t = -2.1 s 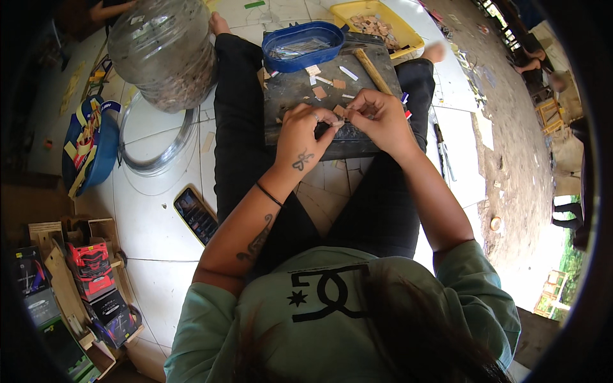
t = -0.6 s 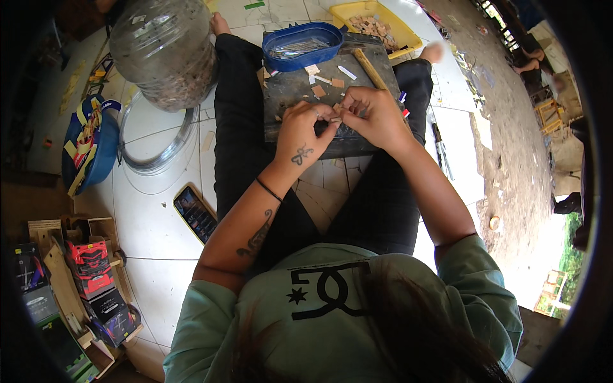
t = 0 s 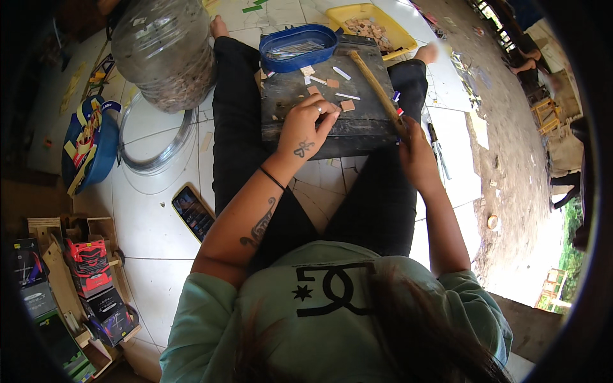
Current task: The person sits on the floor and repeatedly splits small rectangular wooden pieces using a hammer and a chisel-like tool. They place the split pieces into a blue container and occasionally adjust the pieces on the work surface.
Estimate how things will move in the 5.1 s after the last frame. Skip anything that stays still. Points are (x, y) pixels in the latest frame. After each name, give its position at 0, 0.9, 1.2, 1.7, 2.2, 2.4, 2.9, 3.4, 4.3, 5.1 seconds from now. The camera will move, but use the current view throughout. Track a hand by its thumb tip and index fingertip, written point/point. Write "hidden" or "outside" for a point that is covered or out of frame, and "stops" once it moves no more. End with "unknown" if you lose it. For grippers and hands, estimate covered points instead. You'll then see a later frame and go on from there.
wooden-handled hammer: (383, 99) (407, 137) (389, 148) (391, 146) (397, 106) (384, 91) stops
small square wooden piece: (338, 109) (336, 109) (336, 109) (335, 109) (334, 123) (361, 126) hidden hidden hidden hidden
small square wooden piece: (348, 105) (348, 105) (348, 105) (348, 105) (348, 105) (348, 105) (348, 105) (346, 110) (330, 123) (332, 122)
thin metal pin: hidden hidden hidden hidden hidden hidden hidden hidden (322, 29) (338, 118)
left hand: (337, 114)/(333, 116) (335, 113)/(330, 116) (336, 114)/(331, 117) (335, 114)/(330, 116) (335, 121)/(330, 124) (357, 115)/(354, 112) (325, 107)/(323, 92) (347, 116)/(347, 109) (331, 128)/(327, 123) (332, 128)/(326, 124)
right hand: (400, 140)/(407, 115) (430, 214)/(432, 184) (428, 213)/(430, 184) (422, 210)/(423, 183) (398, 147)/(407, 120) (366, 130)/(360, 117) (387, 36)/(386, 34) (302, 51)/(299, 46) (320, 31)/(318, 32) (342, 116)/(342, 112)

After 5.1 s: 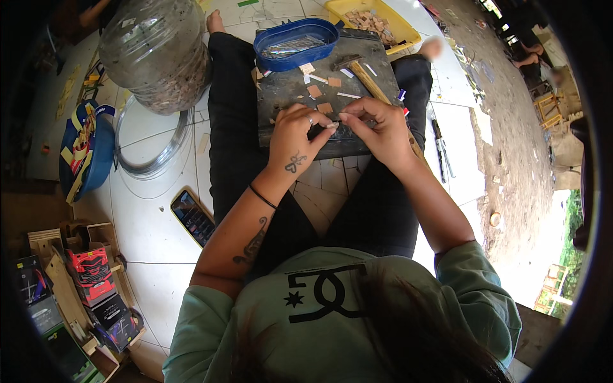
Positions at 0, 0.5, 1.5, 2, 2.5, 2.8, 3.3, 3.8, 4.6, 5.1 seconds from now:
wooden-handled hammer: (382, 98) (382, 98) (406, 157) (404, 155) (402, 149) (390, 159) (407, 115) (386, 114) stops
large clear plastic jug of wood pieces: (156, 55) (156, 55) (156, 55) (156, 55) (156, 55) (156, 55) (156, 55) (156, 55) (156, 42) (194, 87)
small square wooden piece: (333, 124) (337, 117) (335, 118) (334, 118) (335, 118) (333, 118) (333, 117) (367, 132) hidden hidden
left hand: (333, 130)/(328, 126) (334, 125)/(330, 122) (336, 119)/(331, 120) (333, 120)/(330, 121) (333, 120)/(330, 120) (333, 120)/(329, 121) (331, 121)/(330, 119) (358, 125)/(357, 125) (165, 33)/(147, 39) (246, 124)/(242, 120)
right hand: (345, 118)/(344, 114) (341, 121)/(343, 116) (430, 225)/(434, 193) (427, 224)/(432, 191) (429, 221)/(434, 189) (429, 221)/(434, 189) (430, 188)/(435, 159) (365, 148)/(364, 124) (444, 54)/(439, 49) (182, 75)/(173, 72)

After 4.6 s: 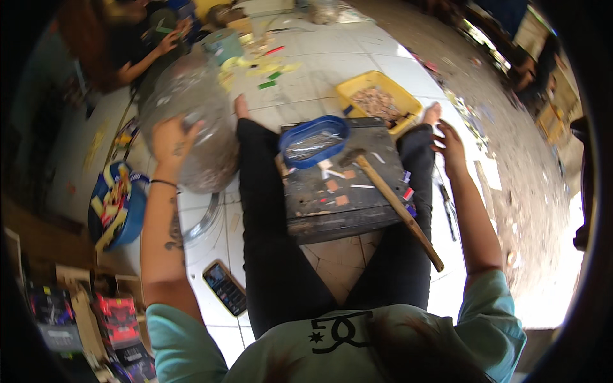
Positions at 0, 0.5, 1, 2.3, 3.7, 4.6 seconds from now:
large clear plastic jug of wood pieces: (190, 124) (225, 173) (229, 186) (223, 192) (196, 123) (200, 123)
handful of wooden pieces: hidden hidden hidden hidden (316, 175) (338, 182)
left hand: (201, 123)/(184, 124) (275, 213)/(272, 209) (293, 235)/(290, 219) (284, 250)/(286, 233) (192, 122)/(179, 111) (312, 193)/(309, 177)
right hand: (441, 125)/(437, 119) (218, 166)/(210, 161) (206, 204)/(189, 186) (210, 215)/(196, 202) (322, 188)/(309, 172) (320, 141)/(319, 133)

